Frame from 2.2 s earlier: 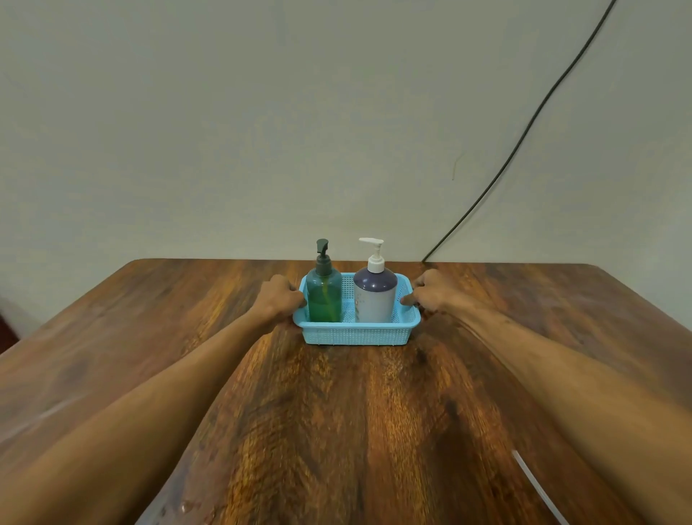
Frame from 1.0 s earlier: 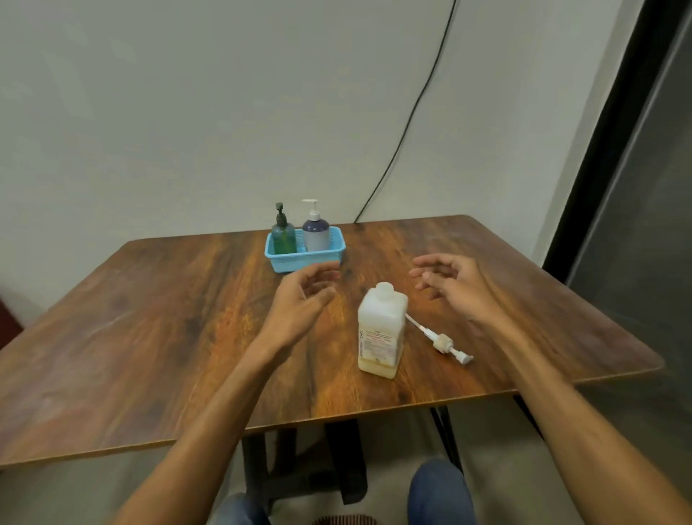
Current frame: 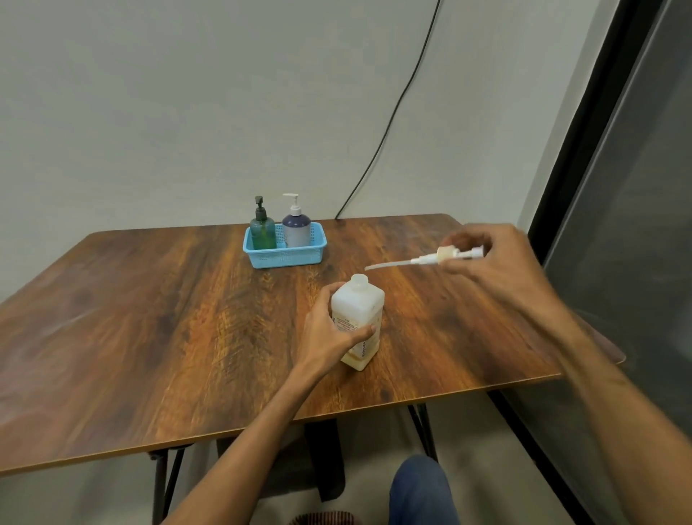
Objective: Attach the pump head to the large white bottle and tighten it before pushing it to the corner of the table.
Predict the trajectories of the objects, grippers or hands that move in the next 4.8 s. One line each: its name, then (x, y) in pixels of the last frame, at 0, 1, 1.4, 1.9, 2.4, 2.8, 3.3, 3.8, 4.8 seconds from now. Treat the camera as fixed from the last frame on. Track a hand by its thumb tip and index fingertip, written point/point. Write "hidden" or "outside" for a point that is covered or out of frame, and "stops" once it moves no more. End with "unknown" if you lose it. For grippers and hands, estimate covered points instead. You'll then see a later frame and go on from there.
white pump head with tube: (446, 255) (382, 235) (368, 253) (365, 266) (361, 268) stops
right hand: (441, 262)/(441, 249) (365, 238)/(365, 229) (354, 265)/(356, 245) (347, 279)/(355, 266) (353, 284)/(348, 268) (348, 284)/(351, 260) (353, 279)/(348, 259) (356, 278)/(350, 258) (343, 284)/(351, 265)

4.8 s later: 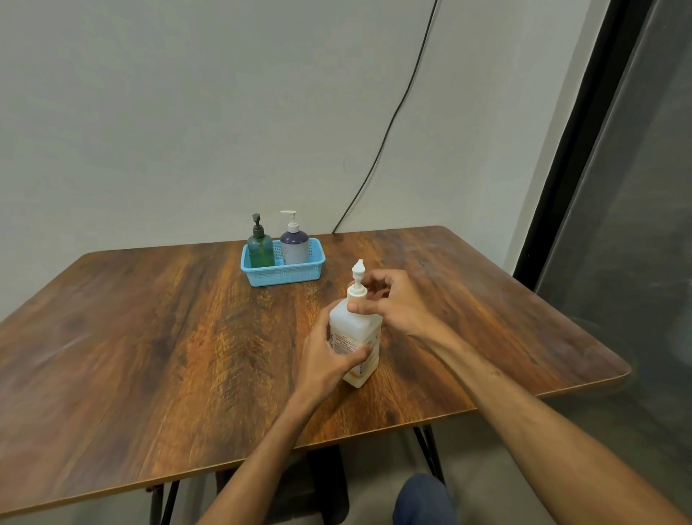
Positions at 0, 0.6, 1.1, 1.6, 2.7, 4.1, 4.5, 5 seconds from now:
large white bottle: (356, 340) (355, 340) (355, 340) (355, 340) (355, 340) (357, 337) (357, 310) (388, 206)
white pump head with tube: (358, 285) (358, 286) (357, 285) (356, 286) (358, 287) (359, 288) (352, 262) (390, 177)
left hand: (372, 347)/(348, 300) (373, 347)/(347, 303) (371, 349)/(347, 303) (372, 349)/(348, 301) (373, 349)/(348, 304) (374, 361)/(338, 320) (354, 332)/(343, 296) (382, 220)/(374, 198)
right hand: (346, 306)/(353, 286) (339, 309)/(354, 285) (347, 306)/(351, 275) (345, 306)/(353, 286) (337, 309)/(356, 287) (366, 361)/(372, 313) (369, 325)/(364, 284) (390, 218)/(393, 192)

